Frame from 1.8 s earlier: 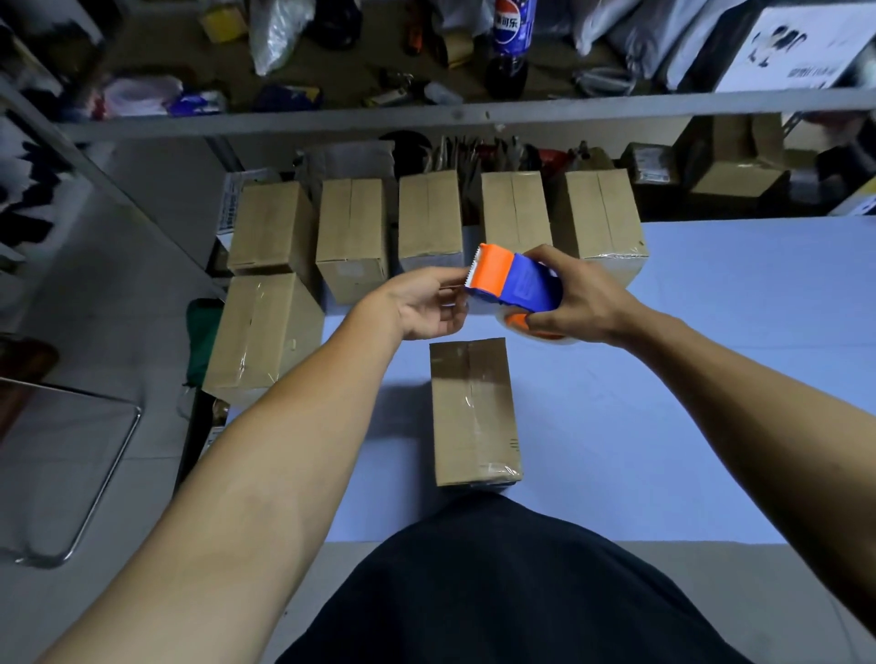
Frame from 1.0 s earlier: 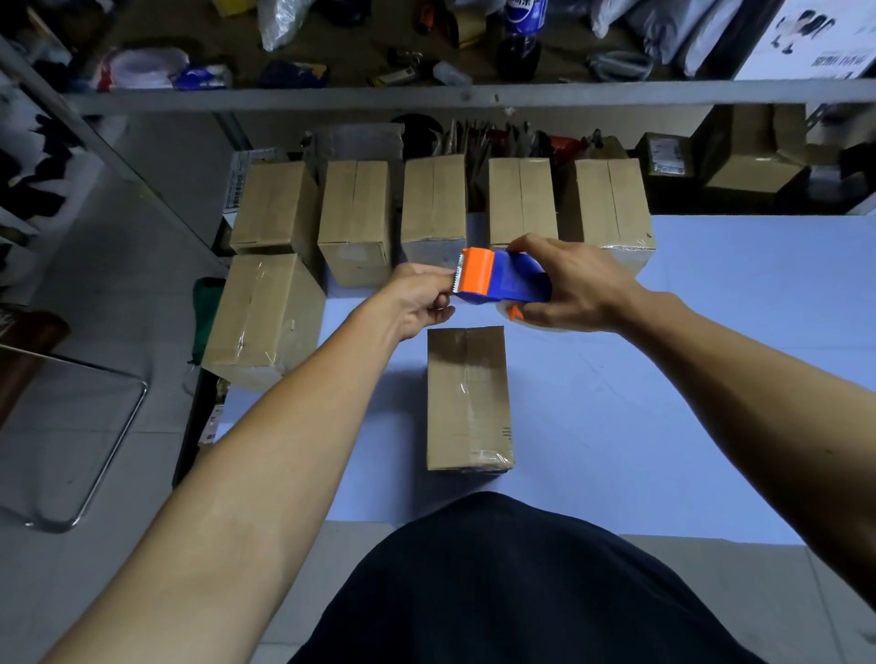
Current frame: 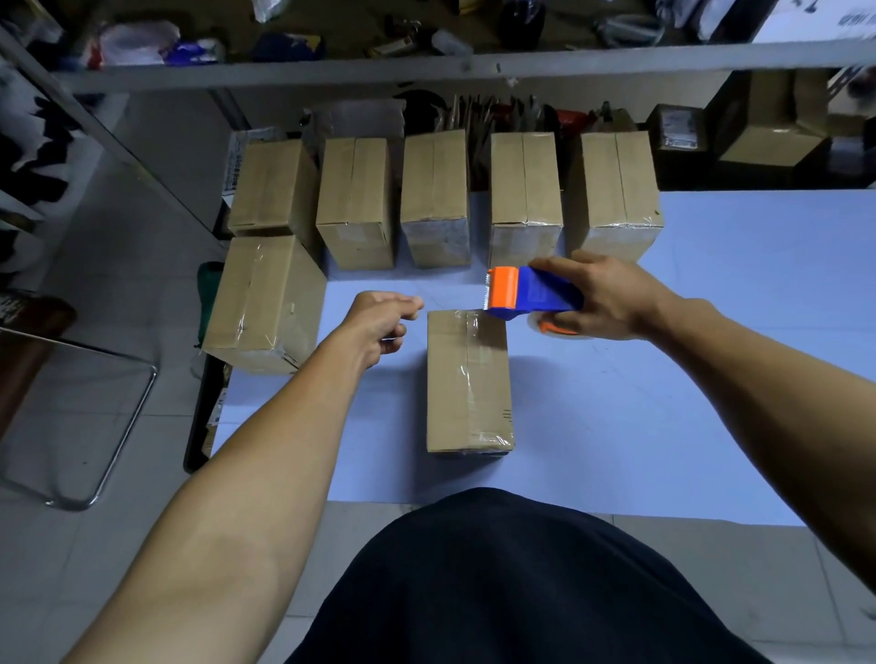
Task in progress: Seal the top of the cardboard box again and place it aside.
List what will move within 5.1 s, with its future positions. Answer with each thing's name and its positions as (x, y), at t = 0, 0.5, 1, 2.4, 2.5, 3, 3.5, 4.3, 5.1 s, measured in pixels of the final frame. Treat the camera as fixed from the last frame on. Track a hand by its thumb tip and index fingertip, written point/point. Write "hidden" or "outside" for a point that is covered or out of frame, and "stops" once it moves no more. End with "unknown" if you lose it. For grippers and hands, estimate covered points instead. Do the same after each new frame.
orange and blue tape dispenser: (537, 293) (528, 296) (531, 300) (565, 314) (566, 313) (564, 317) (567, 319) (544, 316) (565, 338)
left hand: (417, 304)/(420, 306) (418, 308)/(418, 308) (429, 307)/(437, 312) (446, 300)/(438, 322) (446, 300)/(438, 324) (447, 301)/(442, 324) (448, 298)/(440, 318) (449, 304)/(455, 329) (448, 320)/(450, 328)
right hand: (543, 315)/(533, 262) (535, 317)/(524, 265) (536, 319)/(528, 265) (564, 335)/(565, 287) (567, 335)/(564, 288) (566, 338)/(565, 292) (565, 338)/(563, 288) (544, 333)/(555, 300) (515, 312)/(508, 316)

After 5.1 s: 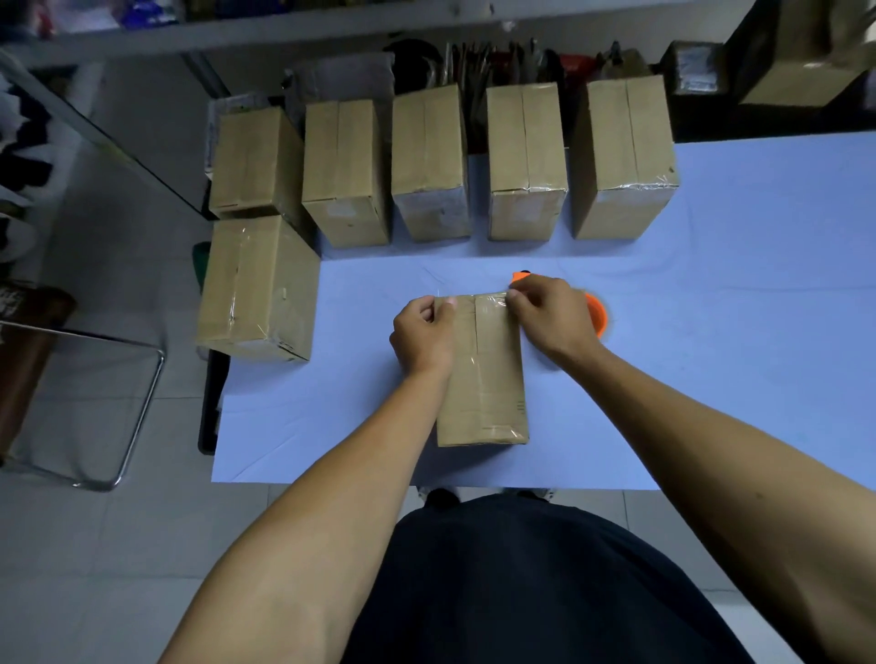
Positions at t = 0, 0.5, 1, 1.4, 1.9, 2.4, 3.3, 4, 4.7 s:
taped brown cardboard box: (480, 370) (459, 280) (459, 285) (456, 286) (459, 290) (460, 299) (426, 306) (337, 255) (324, 247)
left hand: (446, 301)/(449, 310) (422, 236)/(424, 237) (415, 277)/(412, 264) (455, 301)/(431, 277) (441, 303)/(433, 278) (399, 242)/(431, 255) (421, 317)/(406, 294) (336, 259)/(334, 248) (444, 213)/(436, 156)
right hand: (518, 290)/(510, 294) (499, 217)/(497, 237) (501, 261)/(498, 257) (471, 292)/(493, 254) (499, 288)/(501, 256) (484, 262)/(485, 237) (448, 305)/(469, 272) (355, 252)/(381, 229) (500, 242)/(532, 195)

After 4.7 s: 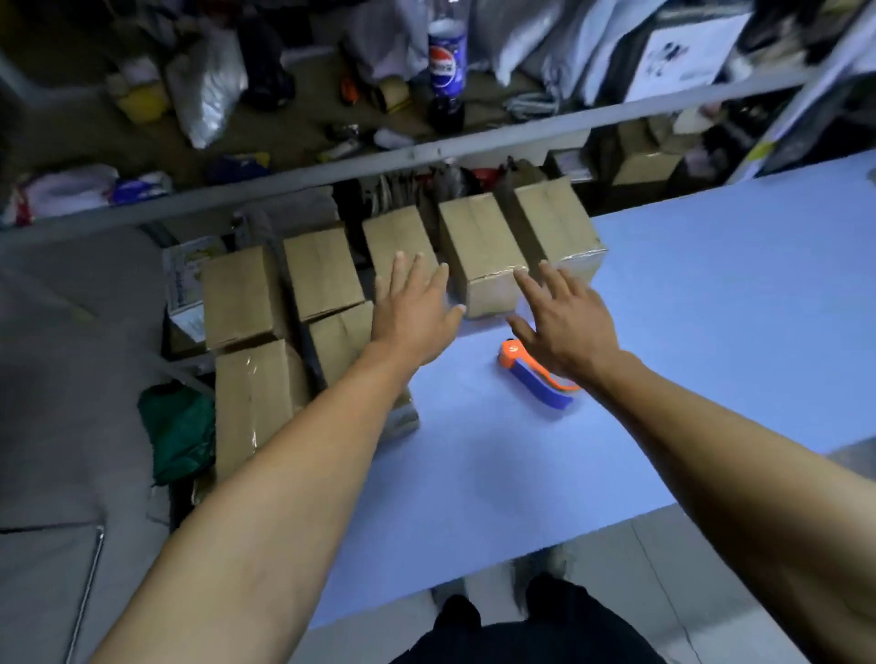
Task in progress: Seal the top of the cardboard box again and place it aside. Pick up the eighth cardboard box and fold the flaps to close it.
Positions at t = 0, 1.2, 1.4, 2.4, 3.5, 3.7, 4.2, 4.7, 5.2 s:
left hand: (458, 303)/(438, 261) outside outside outside outside outside outside outside outside
right hand: (512, 318)/(523, 277) outside outside outside outside outside outside outside outside

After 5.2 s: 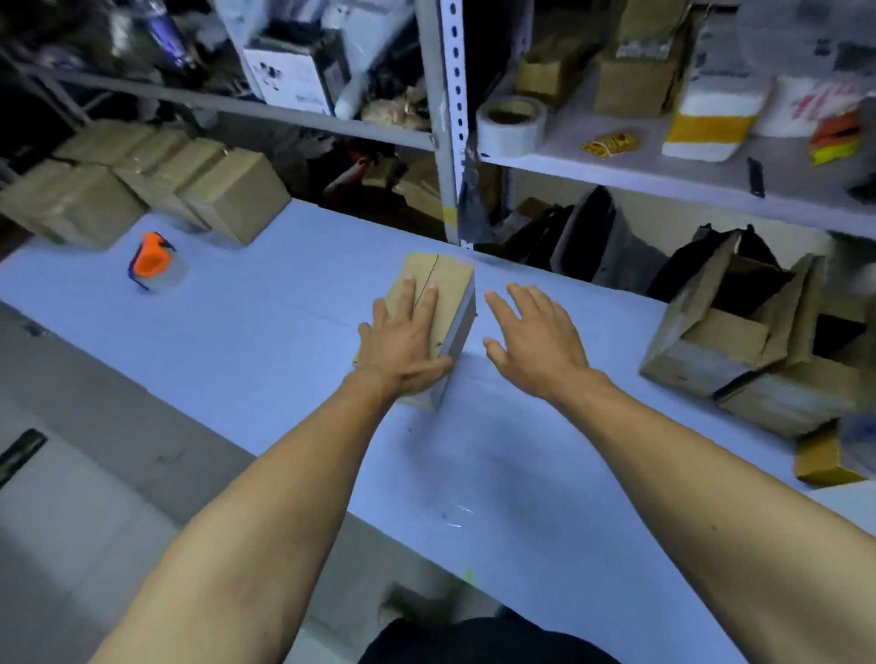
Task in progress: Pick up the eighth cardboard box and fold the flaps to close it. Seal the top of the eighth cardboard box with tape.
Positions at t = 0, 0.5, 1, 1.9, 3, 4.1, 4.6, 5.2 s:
orange and blue tape dispenser: (155, 261) (155, 261) (155, 261) (155, 261) (155, 261) (159, 256) (130, 219) (83, 191)
brown cardboard box with flaps: (424, 324) (148, 363) (24, 320) outside (5, 195) outside outside outside
left hand: (448, 357)/(430, 282) (189, 387)/(155, 314) (80, 343)/(36, 283) (24, 268)/(11, 221) (73, 213)/(81, 198) (89, 219)/(102, 202) (92, 223)/(110, 205) (88, 215)/(96, 217)
right hand: (486, 334)/(493, 287) (227, 353)/(227, 303) (95, 307)/(91, 266) (58, 259)/(69, 234) (76, 212)/(105, 215) (129, 258)/(159, 244) (102, 215)/(127, 215) (54, 193)/(76, 175)

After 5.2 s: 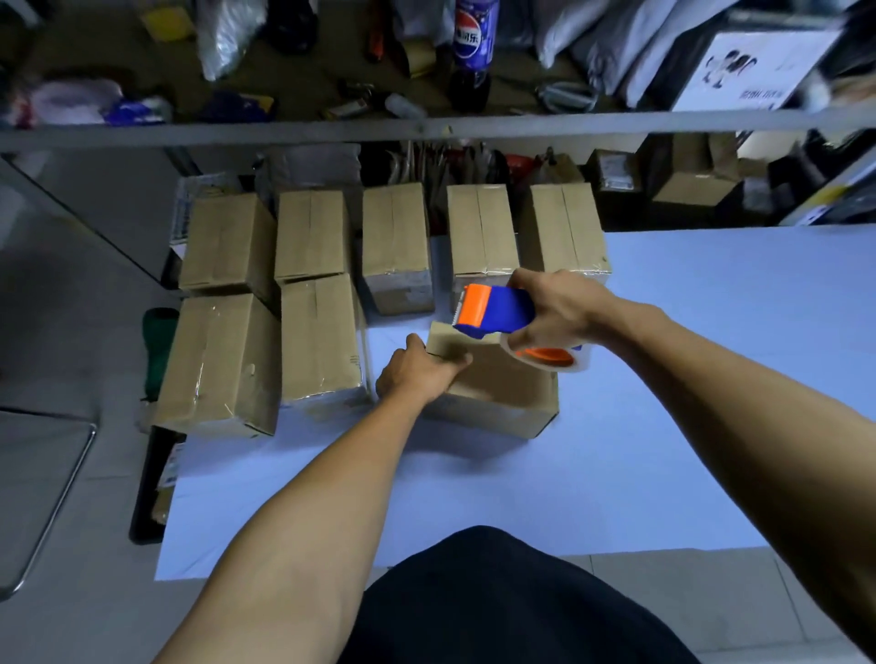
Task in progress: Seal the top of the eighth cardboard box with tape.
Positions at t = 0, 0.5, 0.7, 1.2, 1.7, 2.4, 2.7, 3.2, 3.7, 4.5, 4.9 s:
orange and blue tape dispenser: (509, 318) (465, 332) (462, 332) (463, 331) (467, 354) (468, 353) (463, 356) (466, 359) (471, 354) (510, 347) (497, 348)
brown cardboard box with flaps: (493, 382) (488, 391) (488, 391) (488, 391) (488, 391) (488, 391) (488, 391) (498, 399) (504, 393) (524, 388) (497, 391)
left hand: (470, 353)/(423, 354) (444, 356)/(434, 364) (411, 347)/(419, 349) (423, 333)/(428, 333) (426, 356)/(431, 356) (428, 352)/(435, 359) (411, 358)/(419, 366) (429, 380)/(436, 379) (425, 390)/(440, 357) (457, 365)/(445, 340) (429, 359)/(420, 340)
right hand: (506, 339)/(511, 296) (463, 358)/(467, 318) (467, 355)/(459, 313) (469, 349)/(454, 301) (468, 363)/(450, 314) (467, 364)/(457, 318) (461, 367)/(451, 323) (466, 368)/(453, 324) (468, 362)/(459, 318) (504, 358)/(499, 312) (486, 359)/(489, 315)

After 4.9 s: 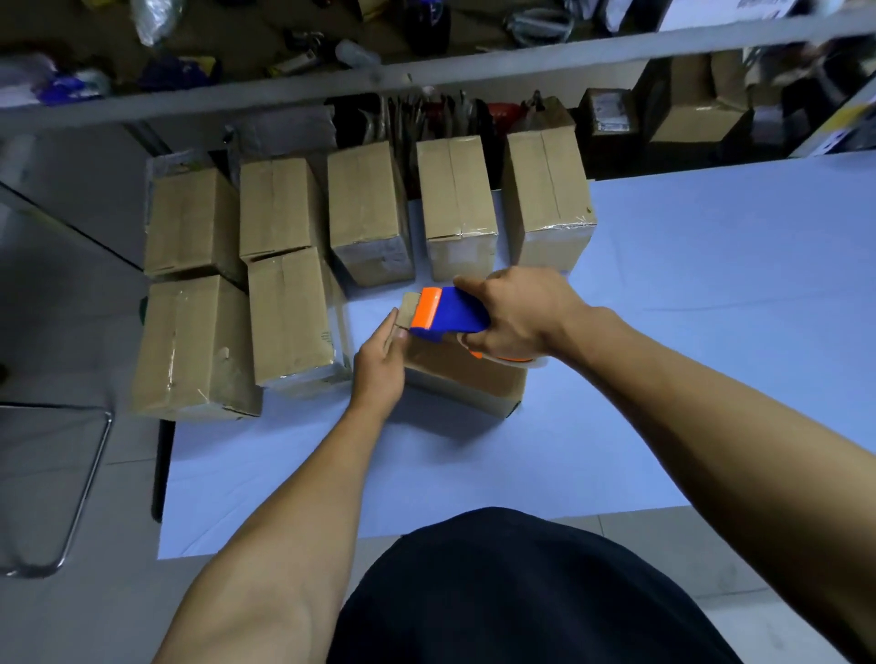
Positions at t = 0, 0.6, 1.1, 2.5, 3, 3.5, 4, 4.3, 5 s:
orange and blue tape dispenser: (463, 316) (445, 319) (466, 320) (522, 354) (524, 354) (525, 353) (573, 371) (575, 377) (573, 379)
left hand: (402, 332)/(394, 312) (393, 293)/(404, 324) (386, 293)/(391, 331) (413, 304)/(415, 270) (471, 356)/(470, 301) (494, 403)/(480, 315) (488, 399)/(477, 313) (506, 407)/(505, 318) (536, 406)/(525, 320)
right hand: (453, 329)/(456, 281) (443, 330)/(442, 288) (465, 330)/(461, 276) (531, 371)/(518, 316) (534, 369)/(520, 306) (535, 368)/(522, 307) (577, 389)/(572, 331) (576, 394)/(571, 338) (574, 401)/(576, 356)

